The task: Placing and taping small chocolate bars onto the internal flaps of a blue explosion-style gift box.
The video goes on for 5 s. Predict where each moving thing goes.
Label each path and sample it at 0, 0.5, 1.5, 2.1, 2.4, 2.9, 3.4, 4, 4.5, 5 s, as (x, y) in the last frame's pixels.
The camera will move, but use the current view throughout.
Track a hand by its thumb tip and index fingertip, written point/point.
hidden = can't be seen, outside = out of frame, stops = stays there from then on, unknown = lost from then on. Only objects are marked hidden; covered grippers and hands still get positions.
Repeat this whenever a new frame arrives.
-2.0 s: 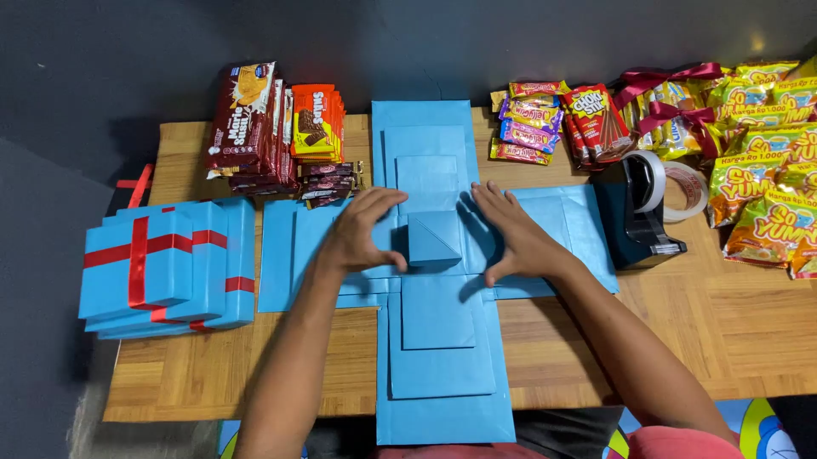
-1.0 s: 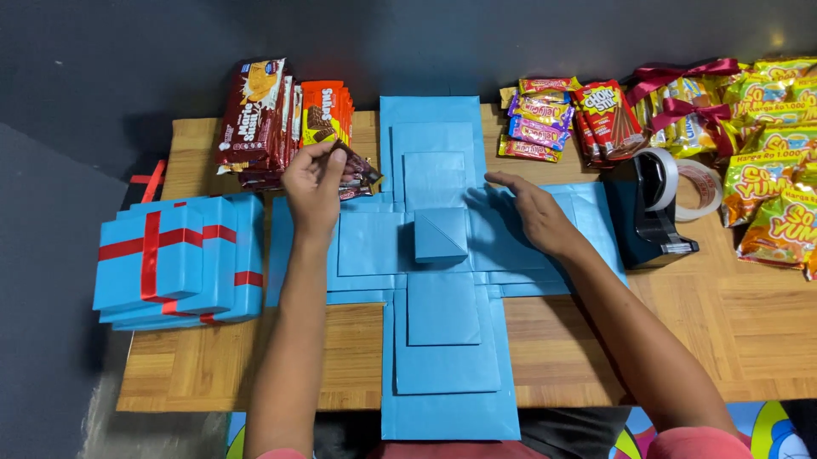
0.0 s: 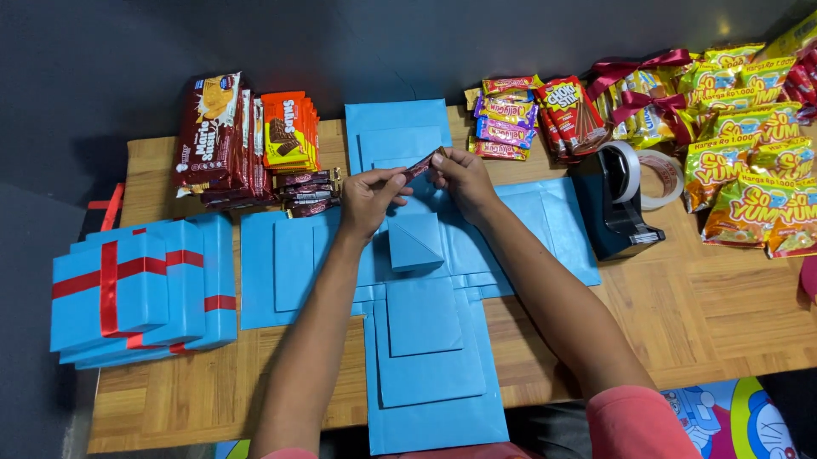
small dark maroon chocolate bar: (423, 164) (434, 167) (431, 172) (435, 163) (429, 181) (428, 191) stops
small dark maroon chocolate bar: hidden hidden hidden hidden hidden (324, 180) (326, 180) (350, 177) (394, 170) (408, 181)
left hand: (404, 176)/(405, 168) (412, 186)/(414, 177) (413, 189)/(415, 179) (420, 186)/(418, 171) (340, 196)/(346, 189) (314, 206)/(315, 200) (309, 205)/(312, 201) (348, 183)/(349, 186) (406, 171)/(397, 162) (424, 188)/(415, 179)
right hand: (432, 156)/(429, 160) (421, 173)/(424, 171) (421, 174)/(423, 175) (435, 161)/(440, 157) (427, 171)/(429, 171) (430, 184)/(437, 163) (432, 182)/(433, 166) (436, 166)/(435, 156) (411, 201)/(411, 201) (411, 208)/(420, 223)

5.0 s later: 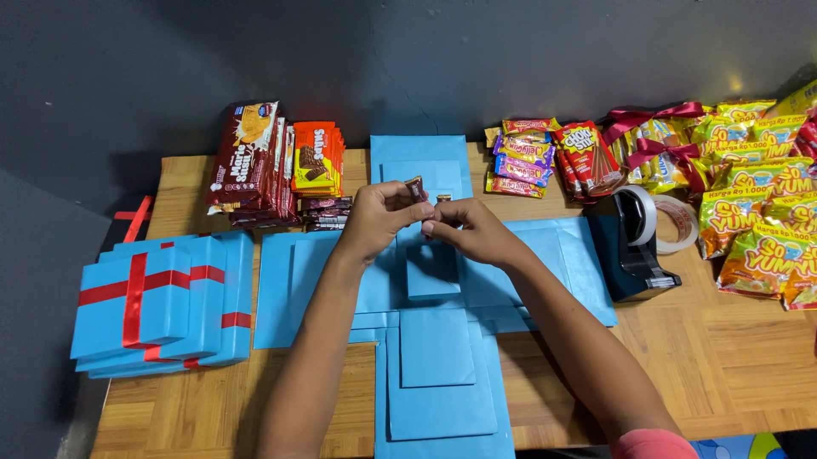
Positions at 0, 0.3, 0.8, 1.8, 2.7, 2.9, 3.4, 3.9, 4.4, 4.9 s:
small dark maroon chocolate bar: (421, 201) (424, 207) (419, 208) (408, 189) (420, 218) stops
left hand: (436, 208)/(428, 200) (439, 206)/(431, 197) (417, 182)/(417, 186) (410, 180)/(409, 179) (409, 216)/(408, 201) (411, 216)/(412, 202) (415, 216)/(415, 200) (401, 203)/(406, 197) (402, 201)/(408, 198) (405, 204)/(412, 202)
right hand: (422, 226)/(430, 241) (424, 226)/(433, 239) (417, 232)/(425, 241) (436, 219)/(438, 220) (444, 218)/(443, 208) (442, 218)/(441, 208) (443, 218)/(442, 210) (449, 212)/(448, 208) (588, 161)/(584, 157) (670, 261)/(669, 255)

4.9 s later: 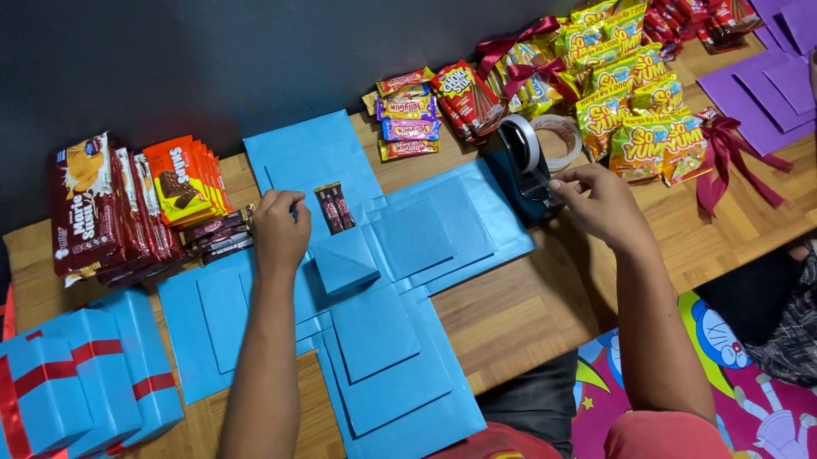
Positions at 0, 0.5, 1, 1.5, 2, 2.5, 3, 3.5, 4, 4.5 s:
piece of clear tape: hidden (545, 179) (555, 196) (562, 216) (551, 216) (554, 221) (361, 152) (318, 192) stops
left hand: (296, 202)/(303, 198) (294, 203)/(302, 199) (295, 202)/(301, 197) (295, 202)/(301, 197) (294, 202)/(301, 197) (296, 202)/(302, 195) (288, 201)/(293, 195) (312, 203)/(312, 199) (309, 207)/(312, 203) (303, 199)/(309, 197)
right hand: (557, 187)/(556, 181) (556, 185)/(551, 175) (563, 196)/(566, 169) (564, 215)/(570, 201) (554, 211)/(556, 206) (558, 216)/(559, 206) (361, 149)/(354, 136) (331, 203)/(314, 176) (324, 181)/(321, 177) (330, 188)/(328, 196)

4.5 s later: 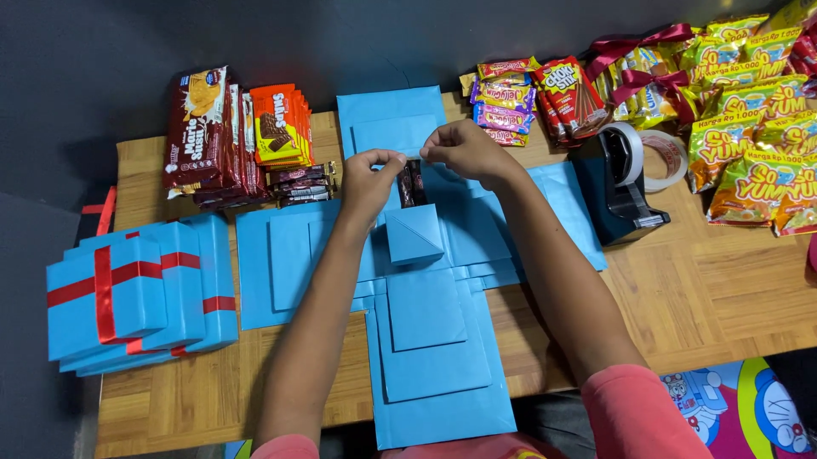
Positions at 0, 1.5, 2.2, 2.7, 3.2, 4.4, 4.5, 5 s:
left hand: (398, 158)/(403, 157) (396, 171)/(397, 172) (398, 169)/(398, 171) (396, 170)/(395, 172) (397, 170)/(393, 174) (385, 178)/(397, 178) (383, 177)/(394, 177) (394, 170)/(394, 170)

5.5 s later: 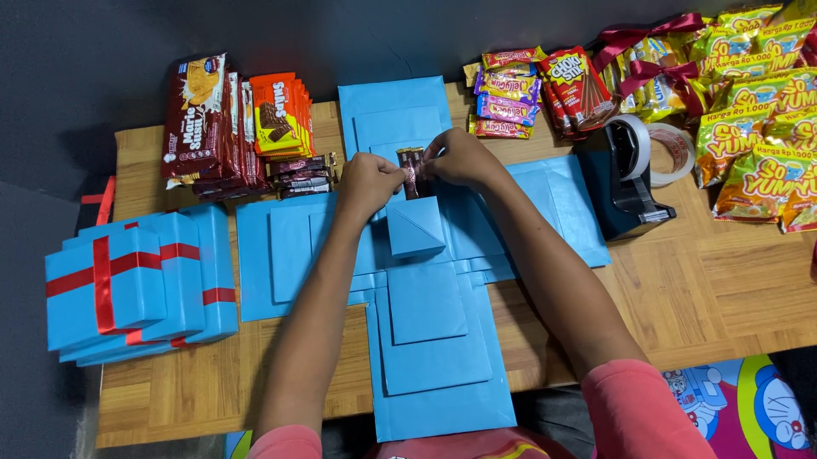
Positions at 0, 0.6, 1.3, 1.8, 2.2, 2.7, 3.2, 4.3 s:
small dark maroon chocolate bar: hidden hidden hidden (321, 159) (316, 123) (380, 135) (354, 141) (399, 185)
left hand: (396, 174)/(399, 182) (359, 154)/(361, 156) (316, 164)/(322, 157) (314, 164)/(311, 154) (322, 127)/(317, 120) (399, 139)/(390, 127) (348, 115)/(348, 121) (358, 166)/(361, 158)
right hand: (426, 168)/(427, 165) (429, 166)/(431, 164) (437, 129)/(440, 127) (433, 129)/(436, 128) (420, 143)/(423, 134) (383, 164)/(389, 160) (408, 174)/(408, 170) (424, 166)/(420, 154)

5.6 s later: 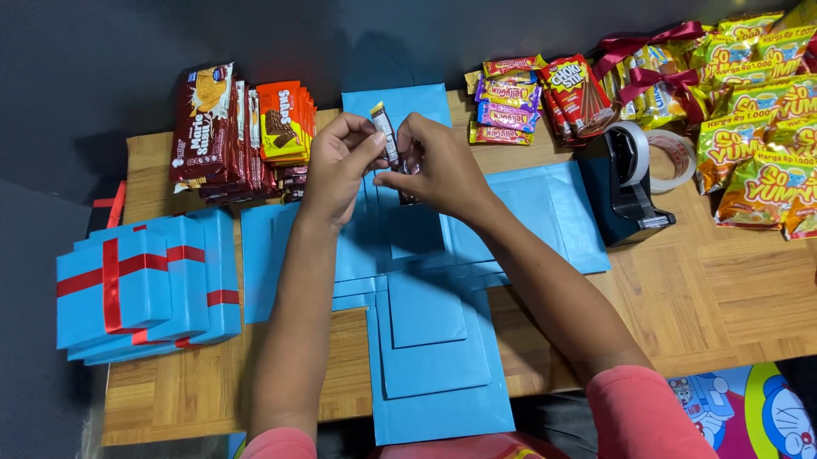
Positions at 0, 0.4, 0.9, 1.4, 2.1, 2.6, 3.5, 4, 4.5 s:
small dark maroon chocolate bar: (386, 135) (377, 141) (384, 140) (388, 176) (392, 177) (397, 172) stops
left hand: (385, 134)/(376, 134) (376, 126)/(372, 129) (395, 141)/(381, 127) (387, 169)/(376, 160) (379, 172)/(378, 160) (377, 169)/(378, 163) stops
right hand: (379, 179)/(403, 154) (396, 175)/(391, 165) (392, 173)/(391, 168) (424, 161)/(422, 150) (420, 175)/(406, 166) (417, 174)/(404, 166) (694, 184)/(695, 183) (678, 201)/(678, 199) (675, 197)/(676, 192)

